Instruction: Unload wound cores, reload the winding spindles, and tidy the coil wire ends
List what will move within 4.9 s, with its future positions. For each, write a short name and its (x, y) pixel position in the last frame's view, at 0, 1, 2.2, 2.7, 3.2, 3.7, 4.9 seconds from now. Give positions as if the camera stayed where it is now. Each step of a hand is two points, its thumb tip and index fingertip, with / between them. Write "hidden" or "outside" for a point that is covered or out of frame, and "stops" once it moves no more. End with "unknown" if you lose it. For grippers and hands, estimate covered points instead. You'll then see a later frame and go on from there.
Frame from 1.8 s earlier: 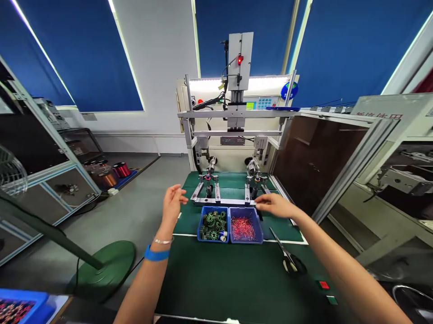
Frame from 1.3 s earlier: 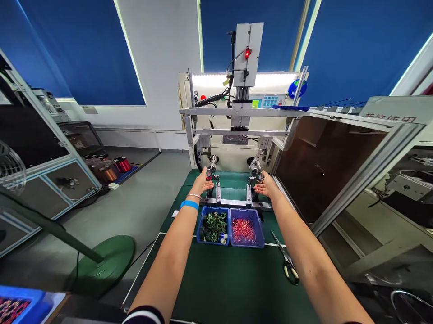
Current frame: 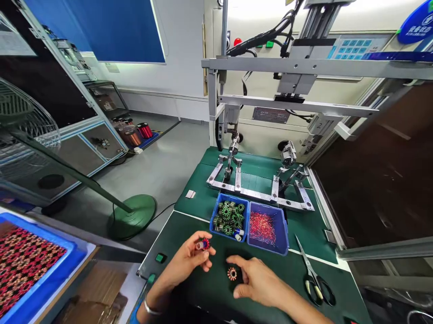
red wound core: (205, 243) (225, 271) stops
green unwound core: hidden (226, 212) (225, 207) (229, 207) (229, 159) stops
green unwound core: hidden (257, 223) (292, 173) stops
blue and white cap: hidden hidden hidden hidden hidden (235, 238) (253, 241)
left hand: (209, 254)/(211, 238) (227, 214)/(228, 206) (232, 211)/(226, 198) (232, 208)/(231, 198) (230, 162)/(229, 157) (230, 163)/(231, 160) (237, 231)/(242, 231)
right hand: (240, 298)/(229, 267) (253, 227)/(252, 217) (287, 175)/(289, 174) (287, 177)/(289, 175) (287, 176)/(288, 174) (289, 175)/(291, 174) (261, 244)/(260, 243)

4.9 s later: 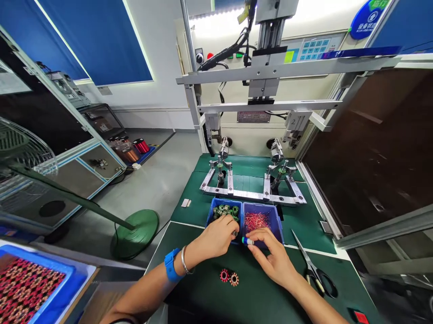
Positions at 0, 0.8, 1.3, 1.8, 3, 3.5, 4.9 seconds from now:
copper wound core: (234, 279) (234, 279) (234, 279) (234, 279) (234, 279) (238, 281) (242, 235)
blue and white cap: (248, 241) (288, 168) (283, 163) (283, 168) (282, 164) stops
blue and white cap: (235, 234) (217, 160) (218, 159) (218, 162) (222, 156) stops
blue and white cap: hidden hidden hidden hidden hidden (239, 278) (249, 235)
left hand: (231, 233)/(236, 233) (219, 163)/(218, 164) (219, 163)/(218, 162) (220, 168)/(219, 165) (161, 260)/(154, 245) (236, 220)/(239, 211) (242, 234)/(246, 230)
right hand: (253, 243)/(251, 242) (290, 175)/(287, 176) (277, 166)/(284, 168) (277, 173)/(278, 171) unknown

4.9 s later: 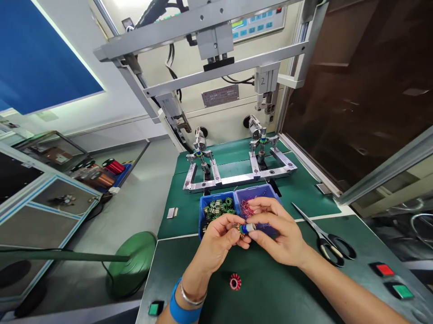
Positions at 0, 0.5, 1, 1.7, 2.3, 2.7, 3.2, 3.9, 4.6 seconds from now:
copper wound core: (239, 231) (212, 215) (244, 233) (243, 225) (239, 223) (240, 223) (245, 226) (252, 235) (249, 233)
blue and white cap: (248, 229) (232, 233) hidden hidden hidden hidden hidden hidden hidden
left hand: (240, 230)/(244, 222) (212, 213)/(214, 206) (243, 233)/(237, 226) (248, 233)/(238, 215) (241, 225)/(238, 216) (240, 224)/(238, 218) (243, 229)/(243, 221) (248, 238)/(249, 229) (242, 226)/(247, 218)
right hand: (257, 227)/(252, 221) (236, 232)/(230, 229) (251, 228)/(243, 223) (251, 227)/(252, 232) (251, 231)/(250, 235) (257, 228)/(254, 231) (260, 229)/(258, 233) (262, 225)/(258, 230) (255, 228)/(242, 220)

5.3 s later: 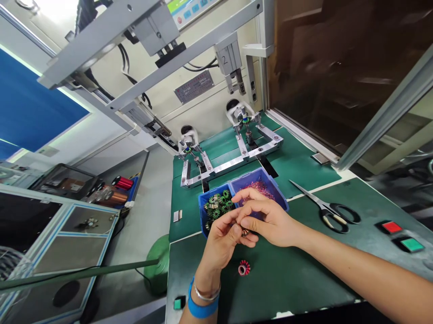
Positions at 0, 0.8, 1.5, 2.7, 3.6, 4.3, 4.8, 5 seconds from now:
copper wound core: (244, 230) (253, 234) (252, 233) (227, 220) (242, 225) hidden hidden hidden
black-handled scissors: (327, 208) (327, 208) (327, 208) (330, 212) (279, 222) (289, 214) (288, 220) (302, 211)
left hand: (241, 225)/(249, 214) (254, 228)/(257, 232) (250, 224)/(254, 229) (224, 214)/(229, 216) (244, 219)/(244, 227) (262, 205)/(258, 211) (259, 210)/(255, 217) (241, 225)/(241, 238)
right hand: (240, 218)/(241, 225) (244, 222)/(250, 225) (242, 217)/(249, 225) (333, 220)/(332, 215) (285, 233)/(266, 223) (288, 222)/(282, 218) (288, 227)/(283, 225) (308, 219)/(297, 211)

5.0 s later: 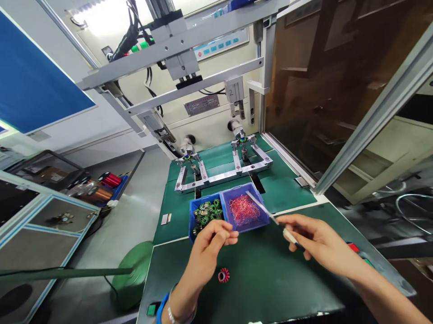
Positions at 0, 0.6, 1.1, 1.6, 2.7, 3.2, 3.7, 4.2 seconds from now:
red wound core: (223, 274) (224, 279) (222, 235) (222, 234) (202, 221) (224, 227) (222, 232) (221, 230)
black-handled scissors: (281, 226) (304, 226) stops
blue and white cap: hidden hidden (228, 231) (228, 229) (218, 229) hidden hidden hidden
left hand: (227, 231)/(225, 244) (199, 254)/(202, 256) (212, 240)/(212, 221) (219, 231)/(223, 226) (197, 221)/(203, 214) (223, 229)/(221, 224) (218, 226)/(226, 225) (217, 227)/(224, 225)
right hand: (283, 232)/(277, 226) (228, 299)/(220, 265) (214, 253)/(213, 234) (229, 225)/(228, 225) (224, 230)/(220, 225) (230, 218)/(228, 220) (227, 231)/(216, 222) (228, 228)/(218, 223)

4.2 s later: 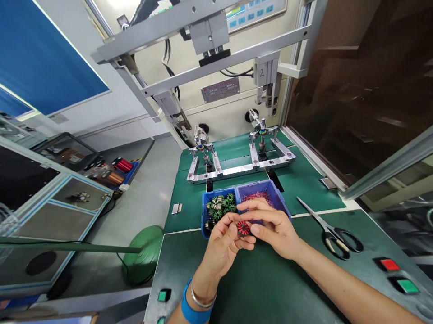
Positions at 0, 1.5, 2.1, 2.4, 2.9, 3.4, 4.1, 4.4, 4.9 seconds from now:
red wound core: (243, 229) (253, 242) (253, 242) (246, 238) (245, 237) (251, 236) (258, 232) (258, 231) (259, 235)
black-handled scissors: (329, 230) (329, 230) (329, 230) (329, 230) (332, 232) (318, 246) (291, 232) (290, 231) (304, 233)
left hand: (236, 224)/(241, 221) (254, 236)/(256, 245) (255, 234)/(257, 241) (247, 230)/(249, 236) (246, 230)/(246, 235) (255, 226)/(254, 232) (265, 222)/(265, 226) (266, 223)/(265, 227) (265, 226)/(262, 234)
right hand: (250, 227)/(239, 220) (250, 230)/(248, 235) (256, 216)/(254, 221) (317, 213)/(312, 212) (339, 239)/(335, 232) (320, 263)/(297, 238) (294, 245)/(281, 237) (294, 244)/(280, 236) (304, 241)/(293, 231)

